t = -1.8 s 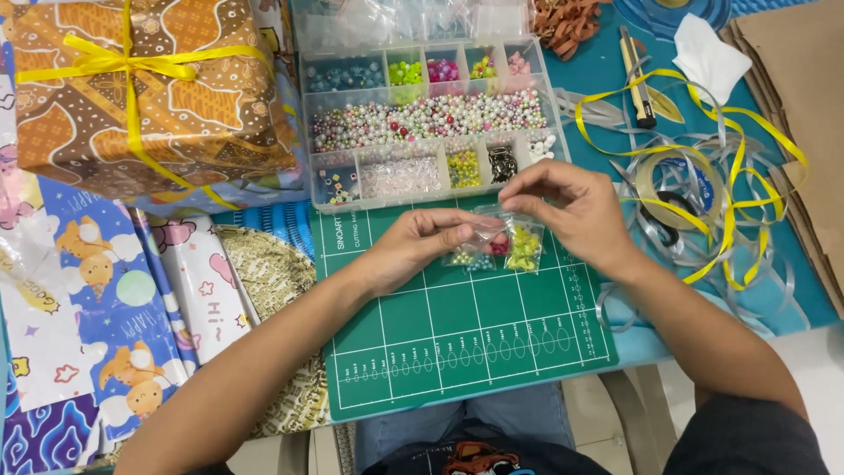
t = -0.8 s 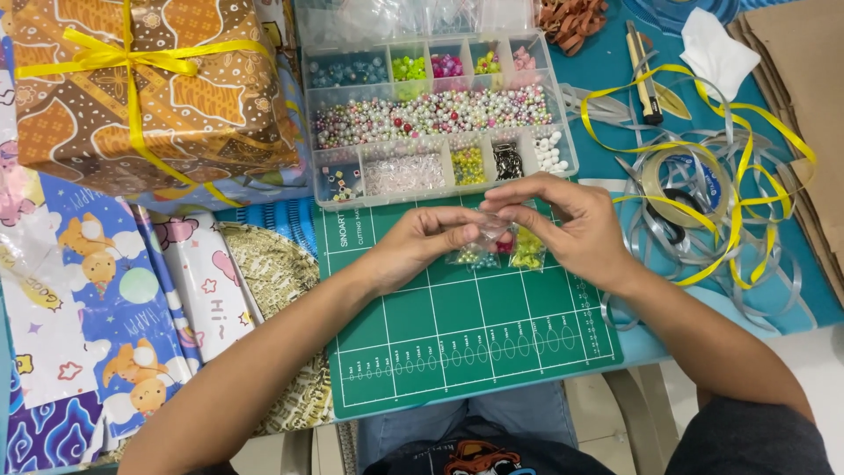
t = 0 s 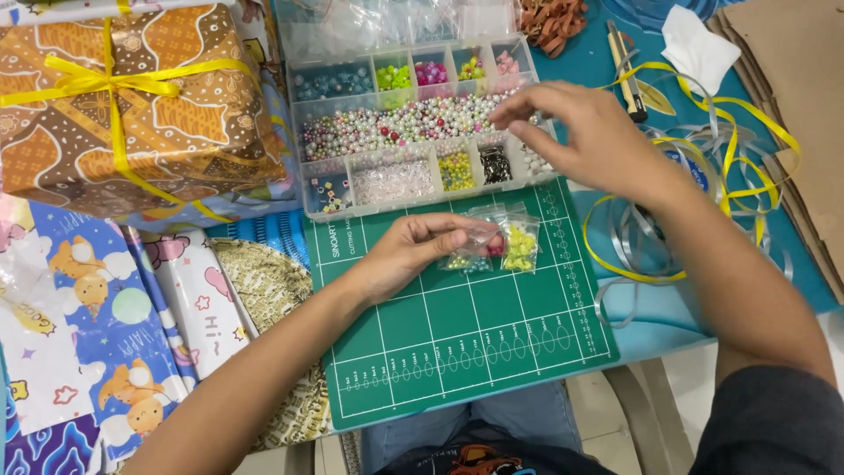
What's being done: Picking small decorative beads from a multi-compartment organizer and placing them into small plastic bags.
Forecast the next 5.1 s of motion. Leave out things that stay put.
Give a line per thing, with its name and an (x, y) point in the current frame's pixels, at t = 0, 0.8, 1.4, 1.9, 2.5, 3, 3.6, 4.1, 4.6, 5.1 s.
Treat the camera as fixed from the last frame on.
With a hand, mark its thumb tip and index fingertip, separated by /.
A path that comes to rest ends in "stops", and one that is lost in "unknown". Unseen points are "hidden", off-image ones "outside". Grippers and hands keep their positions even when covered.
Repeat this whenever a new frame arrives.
right hand: (512, 128)/(495, 121) (451, 126)/(438, 140) (453, 134)/(451, 137) (445, 141)/(444, 141) (453, 121)/(446, 119) (482, 195)/(467, 148) (493, 223)/(485, 184) (484, 156)/(471, 151) (440, 133)/(440, 145) (447, 133)/(444, 143)

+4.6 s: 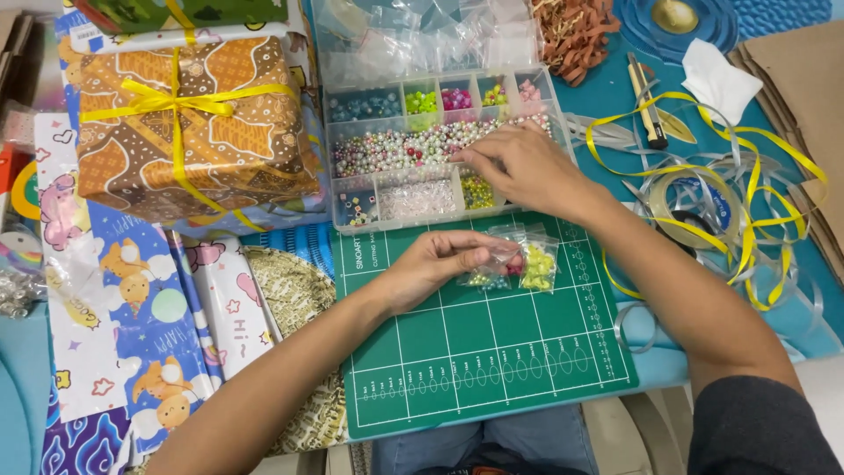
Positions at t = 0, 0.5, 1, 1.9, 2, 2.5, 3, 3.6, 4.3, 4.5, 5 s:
right hand: (463, 156)/(463, 167) (470, 156)/(467, 165) (485, 163)/(482, 153) (511, 236)/(498, 218) (512, 236)/(499, 215) (510, 237)/(500, 208) (520, 236)/(519, 195) (519, 242)/(511, 206) (425, 162)/(414, 164) (400, 159)/(395, 166) (386, 167)/(388, 171)

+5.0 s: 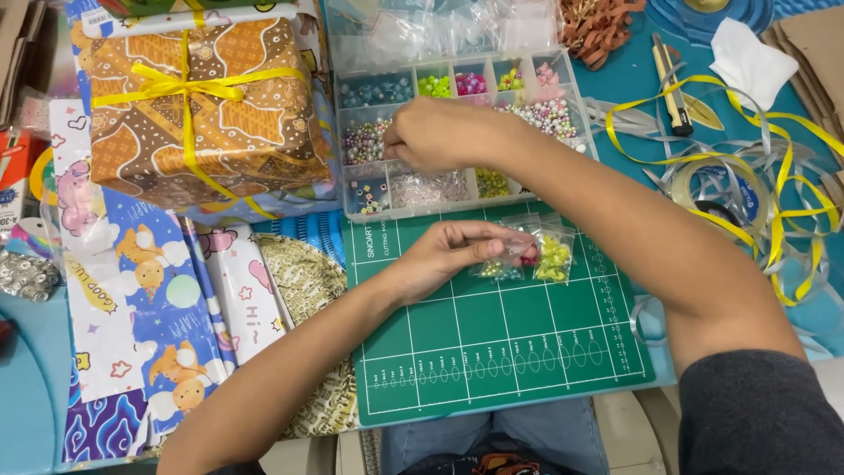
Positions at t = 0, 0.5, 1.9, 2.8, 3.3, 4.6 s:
right hand: (399, 154)/(400, 158) (386, 164)/(401, 168) (539, 206)/(527, 199) (535, 234)/(521, 229) (538, 236)/(533, 217) (531, 234)/(527, 194)

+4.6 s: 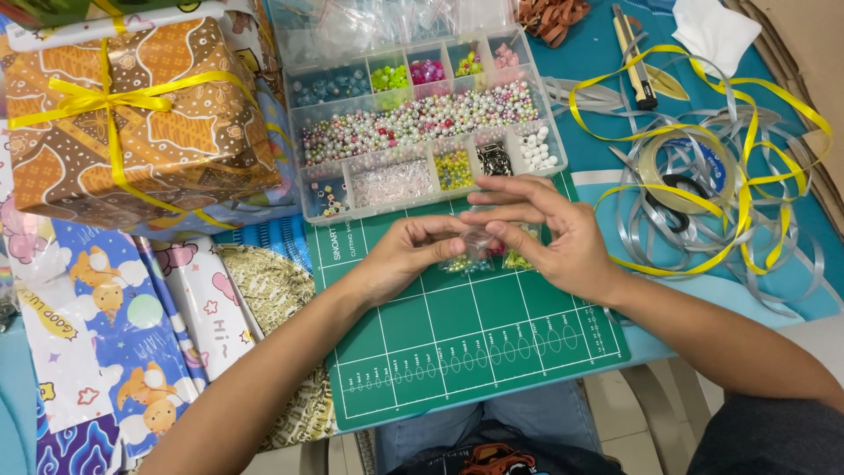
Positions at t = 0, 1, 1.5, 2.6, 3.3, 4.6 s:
right hand: (485, 226)/(478, 186) (394, 143)/(404, 152) (378, 144)/(382, 142) (378, 149)/(385, 143) (400, 152)/(389, 147) (492, 226)/(471, 231)

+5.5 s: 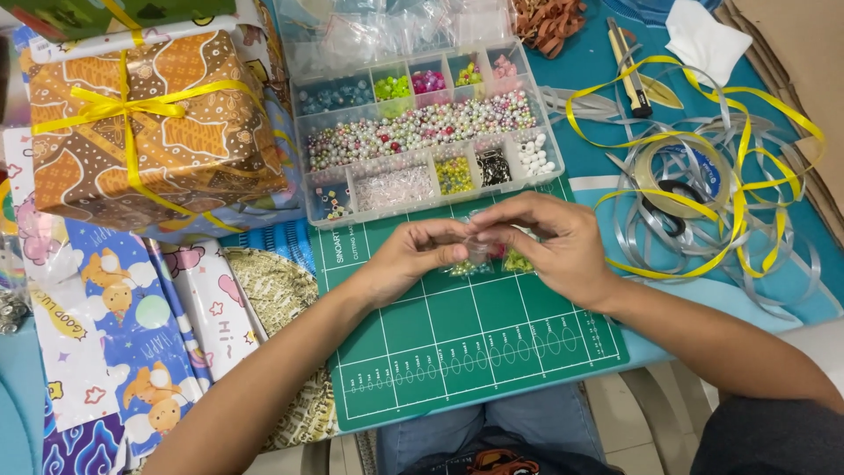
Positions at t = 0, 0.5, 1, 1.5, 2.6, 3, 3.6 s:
right hand: (485, 232)/(478, 217) (483, 236)/(481, 194) (485, 236)/(473, 204) (489, 231)/(472, 196) (404, 134)/(392, 133) (402, 135)/(390, 126) (417, 112)/(412, 112)

